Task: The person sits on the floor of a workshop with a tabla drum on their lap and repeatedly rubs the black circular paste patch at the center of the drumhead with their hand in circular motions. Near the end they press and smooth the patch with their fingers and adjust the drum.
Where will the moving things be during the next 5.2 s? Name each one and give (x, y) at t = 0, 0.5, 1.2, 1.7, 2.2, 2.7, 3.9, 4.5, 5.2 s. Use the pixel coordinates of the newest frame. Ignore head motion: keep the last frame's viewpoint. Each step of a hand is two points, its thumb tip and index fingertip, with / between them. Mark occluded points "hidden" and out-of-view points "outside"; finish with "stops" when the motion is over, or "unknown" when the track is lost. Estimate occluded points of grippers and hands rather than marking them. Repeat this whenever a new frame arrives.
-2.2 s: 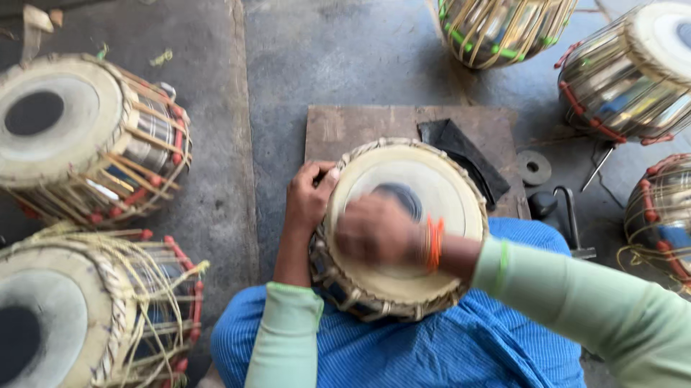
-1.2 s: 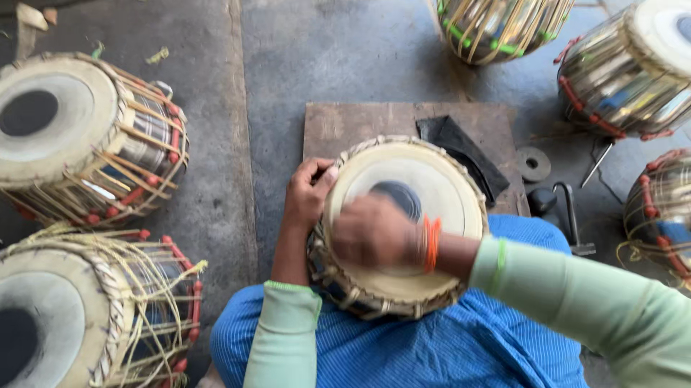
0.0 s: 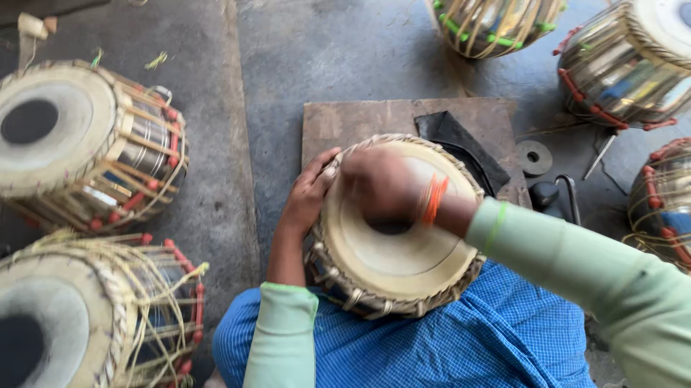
right hand: (345, 192)/(348, 186) (348, 237)/(348, 227) (343, 200)/(353, 193) (346, 193)/(358, 189) (380, 186)/(389, 185) (372, 186)/(382, 187) (373, 230)/(384, 228) (370, 250)/(387, 244) (375, 249)/(397, 243)

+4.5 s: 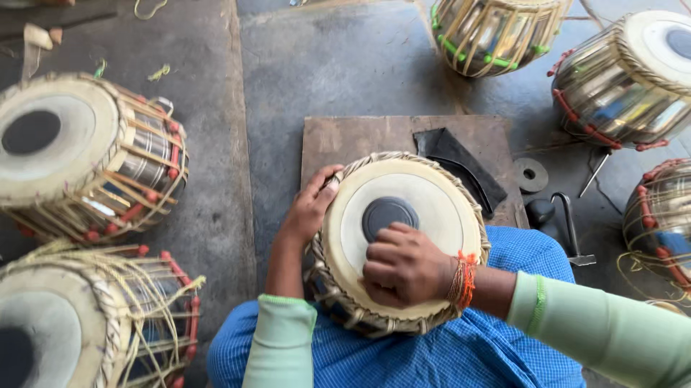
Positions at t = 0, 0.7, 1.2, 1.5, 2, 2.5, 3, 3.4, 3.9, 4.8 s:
tabla drum with cream head and black center patch: (397, 241) (398, 240) (402, 239) (402, 240) (410, 241) (399, 235) (383, 230) (378, 232) stops
left hand: (333, 185)/(341, 168) (334, 184)/(340, 168) (337, 184)/(342, 165) (338, 183)/(342, 166) (339, 190)/(346, 173) (335, 179)/(340, 160) (318, 176)/(319, 155) (370, 203)/(371, 191) (362, 169)/(364, 171) (393, 189)/(389, 189)
right hand: (368, 265)/(385, 260) (373, 264)/(395, 259) (378, 203)/(392, 201) (361, 195)/(371, 192) (348, 263)/(352, 248) (367, 200)/(367, 188) (348, 235)/(345, 218) (402, 170)/(406, 143) (411, 187)/(411, 169) (421, 190)/(416, 169)

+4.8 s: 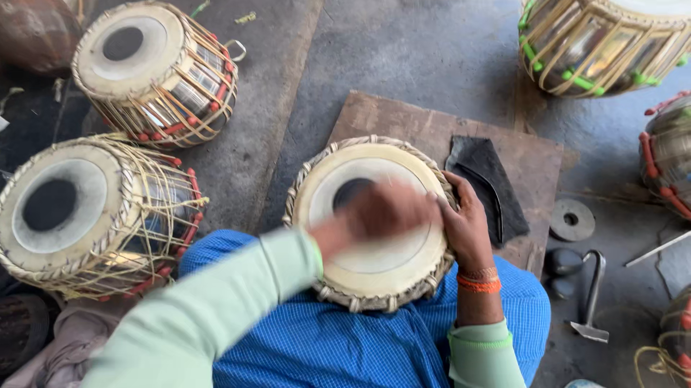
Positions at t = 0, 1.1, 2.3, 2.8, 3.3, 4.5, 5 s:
left hand: (405, 183)/(401, 181) (411, 160)/(408, 159) (412, 166)/(406, 164) (405, 167)/(401, 148) (400, 153)/(397, 150) (404, 154)/(400, 141) (400, 147)/(394, 148)
right hand: (432, 194)/(438, 172) (439, 185)/(435, 173) (447, 184)/(439, 172) stops

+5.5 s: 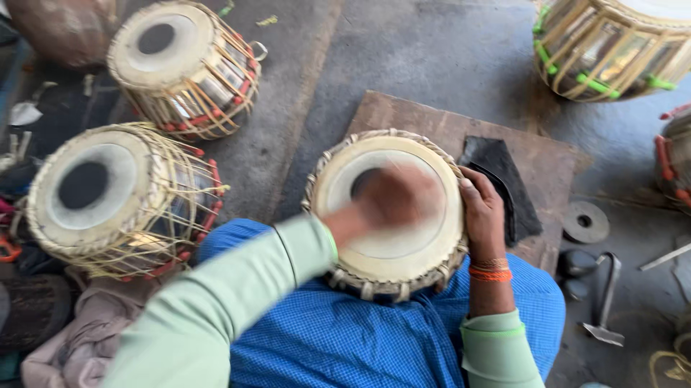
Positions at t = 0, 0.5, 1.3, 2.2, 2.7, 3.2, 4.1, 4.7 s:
left hand: (409, 144)/(408, 138) (412, 137)/(408, 134) (419, 168)/(420, 160) (402, 175)/(399, 166) (416, 209)/(414, 200) (401, 176)/(396, 167) (410, 167)/(405, 168) (431, 186)/(418, 185)

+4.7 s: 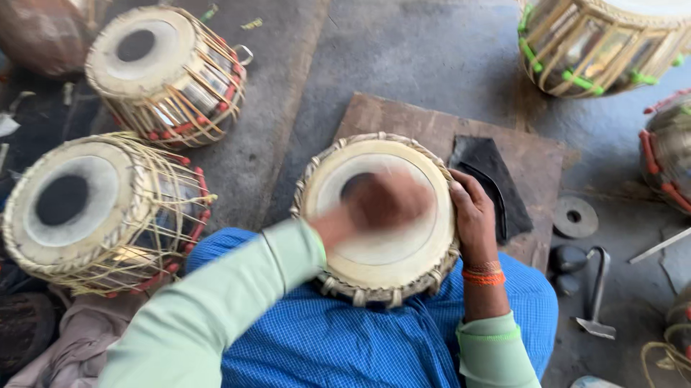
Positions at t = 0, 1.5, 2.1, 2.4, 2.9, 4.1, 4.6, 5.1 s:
tabla drum with cream head and black center patch: (377, 219) (382, 217) (388, 216) (390, 216) (397, 215) (387, 235) (389, 239) (398, 236)
left hand: (422, 187)/(408, 187) (429, 197)/(423, 188) (431, 172)/(434, 166) (438, 183)/(443, 173) (443, 186)/(452, 164) (374, 161)/(381, 147) stops
right hand: (453, 185)/(444, 173) (460, 183)/(451, 171) (465, 182)/(455, 170) (471, 183)/(461, 172) (474, 180)/(464, 168) (358, 203)/(375, 196) (367, 188)/(374, 170) (353, 214)/(359, 210)

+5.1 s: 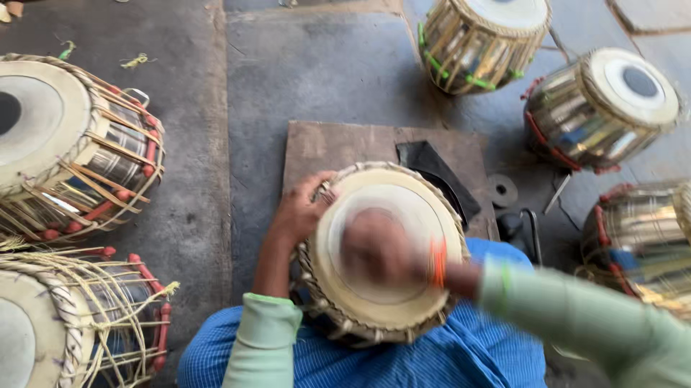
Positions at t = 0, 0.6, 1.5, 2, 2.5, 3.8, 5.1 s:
tabla drum with cream head and black center patch: (380, 252) (381, 248) (384, 249) (392, 243) (389, 245) (386, 252) (376, 260)
left hand: (338, 190)/(333, 173) (331, 182)/(333, 171) (330, 181)/(332, 170) (331, 179)/(335, 169) (333, 177)/(336, 165) (331, 186)/(334, 175) (309, 195)/(311, 187)
right hand: (344, 248)/(349, 242) (330, 244)/(332, 235) (323, 203)/(331, 192) (325, 265)/(322, 257) (332, 172)/(338, 168) (369, 215)/(384, 210) (410, 199)/(415, 193)

